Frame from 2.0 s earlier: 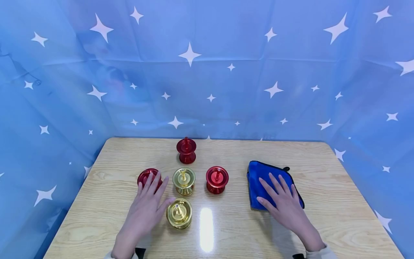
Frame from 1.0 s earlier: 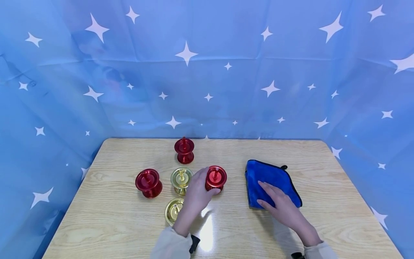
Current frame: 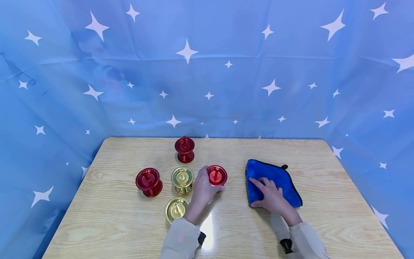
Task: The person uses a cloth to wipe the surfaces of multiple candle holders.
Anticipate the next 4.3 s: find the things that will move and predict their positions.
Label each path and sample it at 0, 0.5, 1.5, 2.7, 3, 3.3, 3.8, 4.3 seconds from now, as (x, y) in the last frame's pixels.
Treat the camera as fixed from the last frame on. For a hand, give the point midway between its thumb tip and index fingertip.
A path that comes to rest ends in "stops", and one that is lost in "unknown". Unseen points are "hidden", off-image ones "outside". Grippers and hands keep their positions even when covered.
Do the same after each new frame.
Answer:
red metallic candle holder: (217, 178) (219, 181) (226, 188) (224, 193) (225, 194) (225, 194) (227, 195) (221, 192)
blue cloth: (272, 184) (272, 186) (242, 186) (237, 191) (238, 193) (240, 195) (246, 196) (240, 191)
left hand: (221, 178) (224, 182) (235, 188) (237, 192) (237, 191) (238, 194) (235, 194) (234, 188)
right hand: (256, 192) (258, 192) (244, 183) (237, 193) (239, 193) (240, 193) (247, 190) (241, 185)

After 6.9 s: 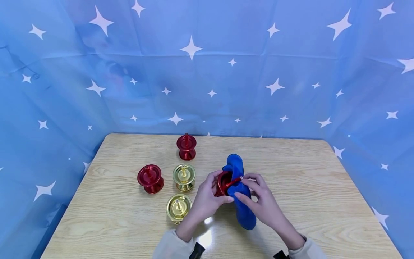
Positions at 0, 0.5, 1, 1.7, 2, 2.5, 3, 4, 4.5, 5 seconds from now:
red metallic candle holder: (224, 185) (227, 188) (224, 186) (228, 181) (226, 180) (229, 191) (229, 189) (229, 198) (224, 182) (225, 191)
blue cloth: (241, 194) (241, 185) (238, 191) (241, 192) (238, 197) (238, 181) (243, 194) (234, 183) (237, 198) (243, 198)
left hand: (234, 184) (237, 184) (234, 182) (233, 178) (235, 179) (237, 189) (235, 181) (238, 193) (234, 183) (233, 182)
right hand: (244, 188) (247, 182) (244, 185) (249, 179) (247, 182) (245, 185) (249, 180) (246, 189) (244, 185) (246, 184)

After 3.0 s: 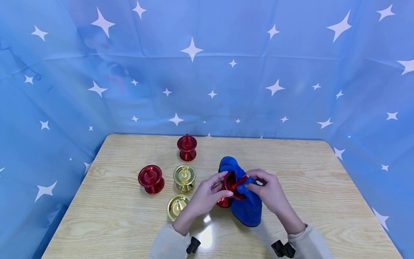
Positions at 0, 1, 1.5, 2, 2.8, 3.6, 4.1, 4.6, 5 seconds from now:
red metallic candle holder: (230, 190) (229, 198) (224, 182) (226, 192) (229, 192) (225, 182) (231, 179) (234, 178) (232, 176)
blue cloth: (243, 194) (234, 183) (238, 199) (243, 198) (241, 188) (241, 200) (244, 197) (248, 194) (250, 192)
left hand: (235, 182) (239, 194) (234, 183) (233, 183) (236, 185) (229, 171) (231, 173) (237, 182) (238, 182)
right hand: (249, 181) (246, 189) (244, 186) (247, 185) (246, 183) (249, 182) (253, 178) (256, 174) (254, 171)

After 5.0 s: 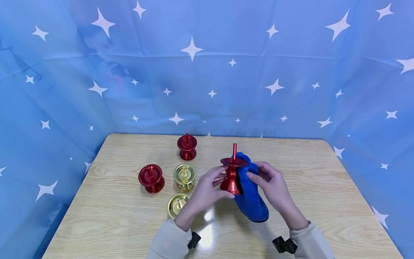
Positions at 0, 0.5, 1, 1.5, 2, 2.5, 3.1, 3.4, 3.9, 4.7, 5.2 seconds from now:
blue cloth: (250, 191) (244, 189) (244, 192) (242, 186) (246, 183) (240, 189) (239, 189) (241, 191) (239, 190) (242, 189) (242, 195)
right hand: (253, 170) (250, 175) (251, 177) (250, 176) (248, 174) (251, 175) (250, 176) (247, 178) (250, 176) (252, 178) (249, 181)

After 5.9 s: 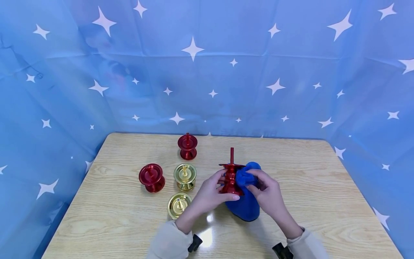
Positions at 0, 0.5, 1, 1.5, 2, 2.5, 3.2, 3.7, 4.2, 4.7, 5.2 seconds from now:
red metallic candle holder: (231, 178) (233, 179) (231, 179) (232, 179) (221, 176) stops
blue cloth: (245, 194) (244, 191) (247, 189) (249, 187) (259, 184) (260, 185) (260, 185) stops
left hand: (239, 181) (234, 181) (234, 170) (235, 172) (225, 174) (224, 178) (222, 170) (198, 165) (180, 187) (182, 204) (186, 205)
right hand: (251, 180) (252, 181) (253, 183) (254, 183) (273, 175) (275, 175) (275, 176) stops

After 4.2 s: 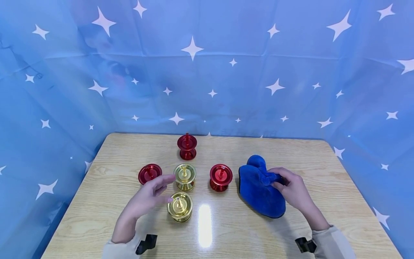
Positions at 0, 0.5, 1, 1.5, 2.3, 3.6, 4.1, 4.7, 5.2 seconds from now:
blue cloth: (261, 187) (260, 188) (260, 188) (262, 187) (252, 193) (243, 207) (242, 201) (248, 209) (255, 207)
gold metallic candle holder: (180, 206) (180, 206) (181, 206) (191, 199) (230, 197) (228, 201) (227, 203) (228, 206) (232, 207)
left hand: (180, 187) (182, 204) (186, 205) (196, 197) (237, 195) (240, 201) (241, 203) (242, 207) (241, 207)
right hand: (276, 178) (276, 179) (274, 179) (276, 177) (259, 188) (243, 200) (240, 204) (244, 206) (254, 200)

